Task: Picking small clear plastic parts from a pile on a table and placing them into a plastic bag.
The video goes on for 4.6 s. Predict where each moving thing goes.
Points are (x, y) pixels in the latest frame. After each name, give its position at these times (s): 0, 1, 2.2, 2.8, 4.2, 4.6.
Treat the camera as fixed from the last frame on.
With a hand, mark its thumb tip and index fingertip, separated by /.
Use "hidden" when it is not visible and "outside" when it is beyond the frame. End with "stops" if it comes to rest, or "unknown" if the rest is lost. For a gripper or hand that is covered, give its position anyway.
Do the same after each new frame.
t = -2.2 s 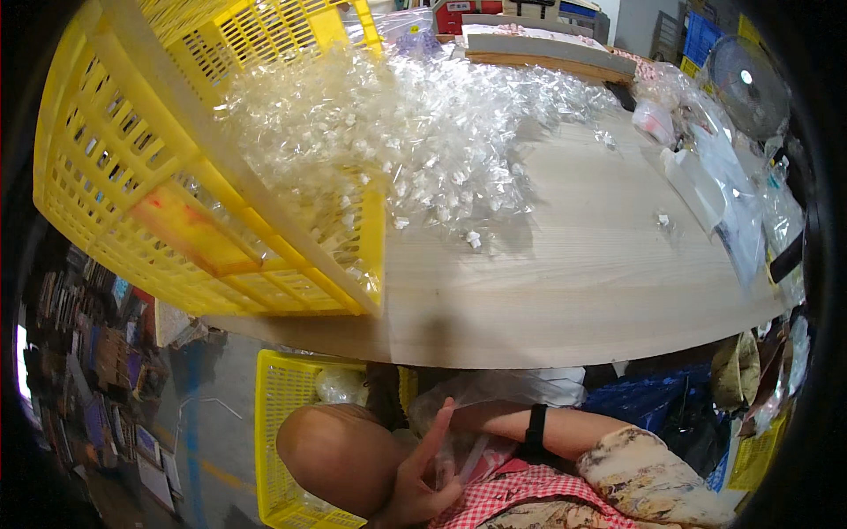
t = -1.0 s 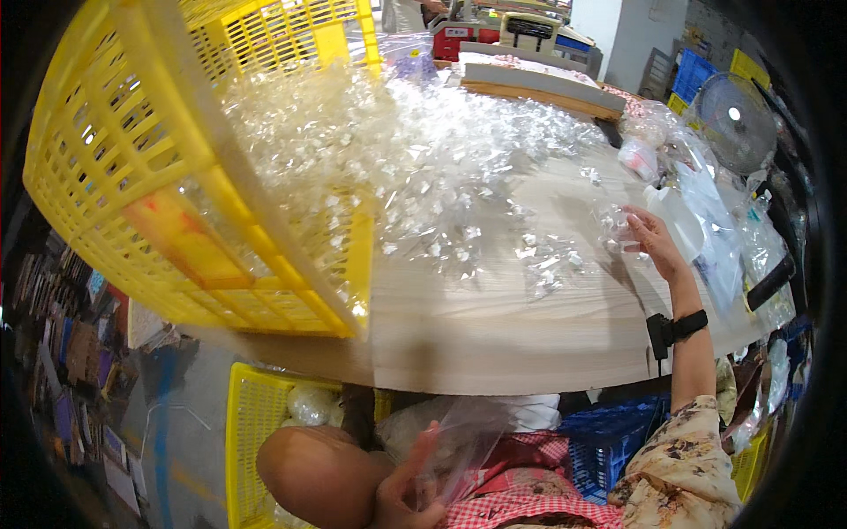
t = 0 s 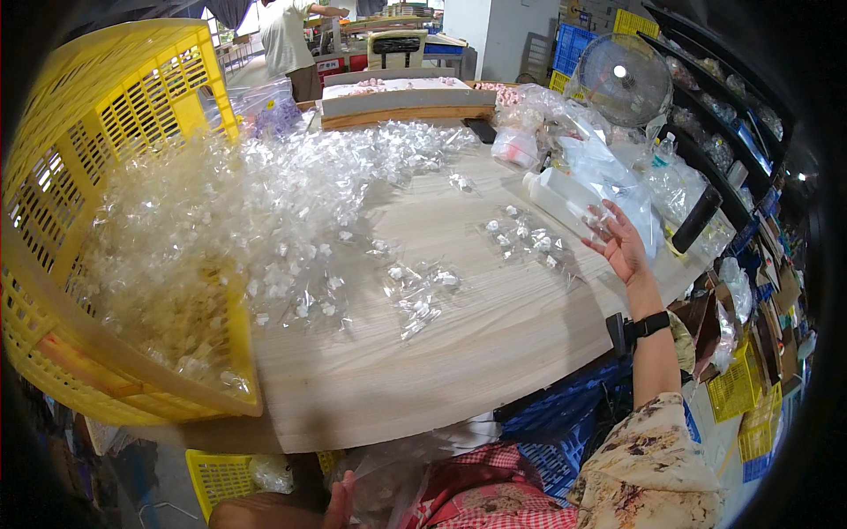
clear plastic zip bag: (390, 479) (386, 486) (377, 485) (368, 483) (379, 494) (378, 493)
bunch of small clear-wrapped parts: (532, 241) (521, 234) (504, 226) (486, 191) (325, 325) hidden
right hand: (607, 220)/(601, 203) (568, 239)/(566, 213) (504, 240)/(500, 223) (482, 194)/(473, 182) (324, 335)/(327, 321) (376, 369)/(361, 355)

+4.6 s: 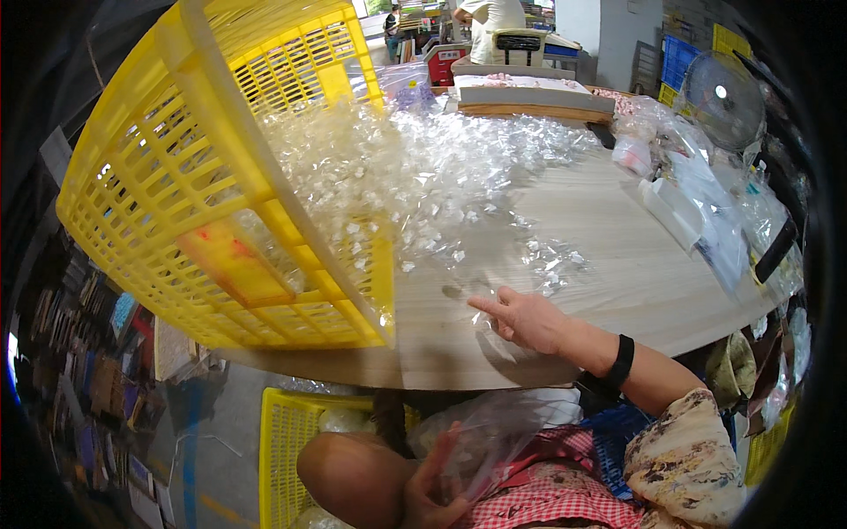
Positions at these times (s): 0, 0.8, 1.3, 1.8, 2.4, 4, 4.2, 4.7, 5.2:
clear plastic zip bag: (479, 439) (485, 438) (464, 445) (459, 457) (472, 442) (497, 434) (496, 435) (492, 436) (493, 425)
cluster of small clear-wrapped parts: (553, 262) (572, 277) (464, 438) hidden hidden hidden hidden hidden hidden
handful of small clear-wrapped parts: hidden hidden hidden hidden (503, 241) (633, 258) (626, 252) (649, 245) hidden
right hand: (500, 327)/(489, 313) (577, 287)/(581, 269) (472, 452)/(460, 448) (487, 441)/(460, 442) (501, 293)/(484, 263) (637, 230)/(639, 214) (618, 268)/(618, 233) (646, 249)/(641, 232) (457, 472)/(444, 463)

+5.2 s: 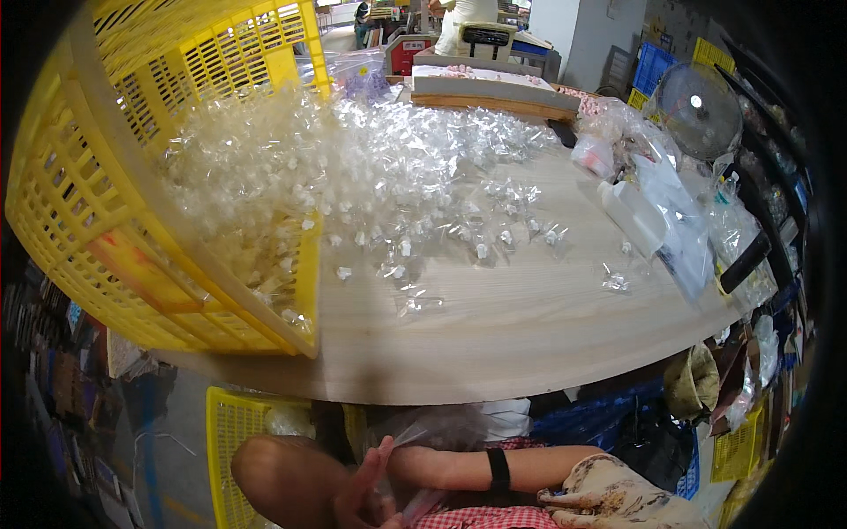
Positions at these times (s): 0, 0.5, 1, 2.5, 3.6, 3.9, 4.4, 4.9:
clear plastic zip bag: (423, 443) (412, 454) (406, 454) (415, 475) (547, 472) (537, 445) (564, 443) (506, 447)
handful of small clear-wrapped parts: (510, 235) (510, 235) (515, 289) hidden hidden hidden hidden hidden
left hand: (399, 514)/(363, 453) (399, 519)/(370, 453) (391, 519)/(358, 452) outside/(345, 474) (490, 519)/(521, 510) (499, 524)/(517, 496) outside/(476, 527) (452, 497)/(456, 491)
right hand: (397, 481)/(384, 471) (475, 226)/(473, 202) (528, 324)/(518, 283) (406, 494)/(374, 485) (604, 455)/(600, 458) (639, 440)/(640, 428) (690, 317)/(680, 322) (593, 414)/(592, 400)

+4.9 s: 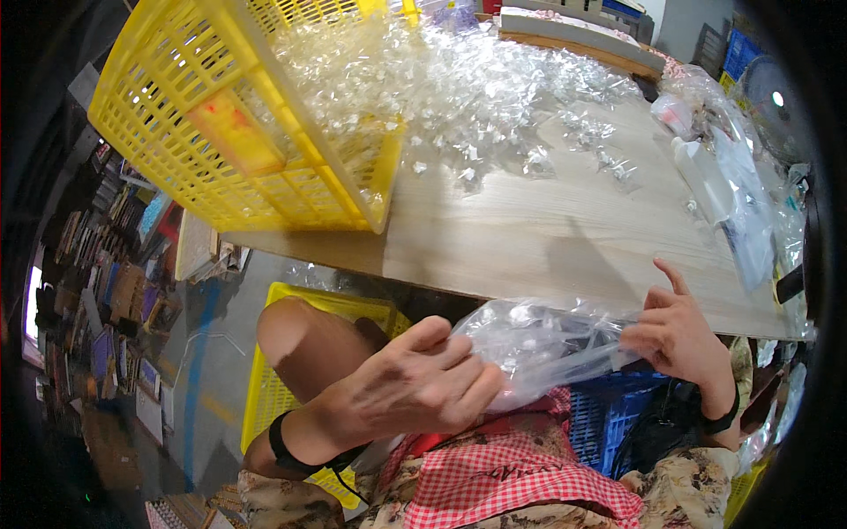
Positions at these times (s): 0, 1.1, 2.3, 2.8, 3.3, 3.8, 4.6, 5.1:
clear plastic zip bag: (536, 350) (569, 350) (509, 359) (512, 347) (518, 349) (499, 368) (500, 357) (487, 348)
left hand: (469, 386)/(475, 377) (450, 373)/(471, 341) (477, 365)/(492, 351) (516, 367)/(515, 356) (508, 364)/(506, 349) (480, 385)/(477, 381) (462, 322)/(482, 350) (509, 341)/(509, 373)
right hand: (628, 351)/(630, 334) (673, 328)/(690, 320) (563, 303)/(557, 334) (540, 324)/(515, 322) (524, 349)/(524, 334) (487, 377)/(485, 351) (535, 323)/(525, 332) (513, 361)/(505, 356)

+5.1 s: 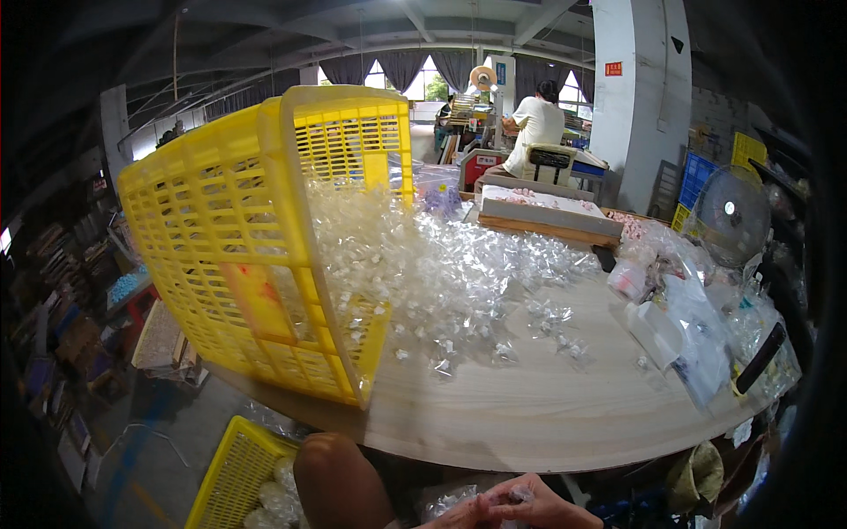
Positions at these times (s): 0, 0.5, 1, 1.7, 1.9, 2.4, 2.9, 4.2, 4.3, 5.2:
clear plastic zip bag: (457, 505) (459, 501) (470, 500) (463, 505) (467, 501) (482, 505) (484, 509) (478, 507) (477, 508) (485, 507)
left hand: (476, 499)/(476, 524) (485, 508)/(488, 512) (474, 512)/(485, 504) outside outside/(494, 528) (467, 522)/(462, 517) outside/(480, 525) outside outside outside
right hand: (482, 515)/(474, 511) (497, 477)/(466, 465) (494, 513)/(495, 502) (487, 508)/(470, 503) (487, 511)/(468, 504) (511, 506)/(506, 502) (528, 513)/(532, 508) (512, 522)/(495, 515) (514, 520)/(497, 515) (513, 519)/(503, 506)

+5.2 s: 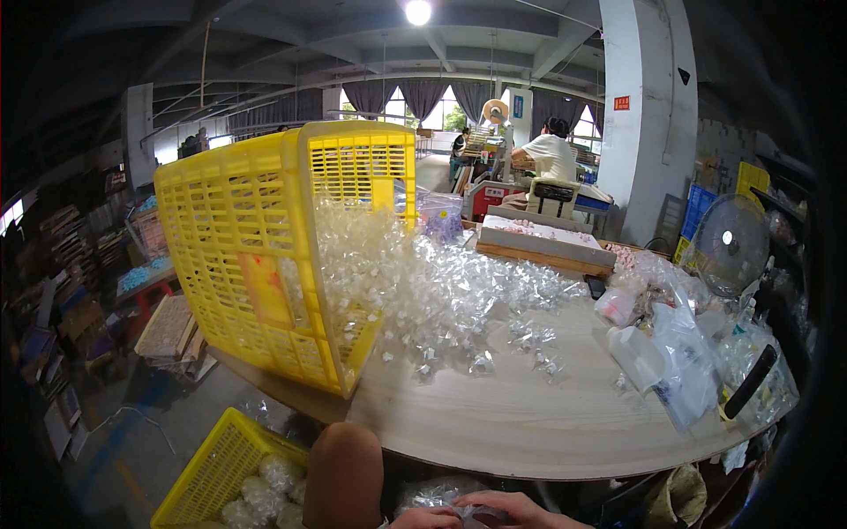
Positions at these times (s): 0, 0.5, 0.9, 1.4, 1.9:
clear plastic zip bag: (450, 501) (458, 513) (463, 516) (459, 519) (456, 520)
left hand: outside (471, 521)/(471, 519) (459, 524)/(463, 517) outside outside/(481, 511)
right hand: (475, 517)/(466, 501) (469, 514)/(455, 498) (480, 514)/(470, 505) (496, 520)/(485, 513) (505, 524)/(501, 520)

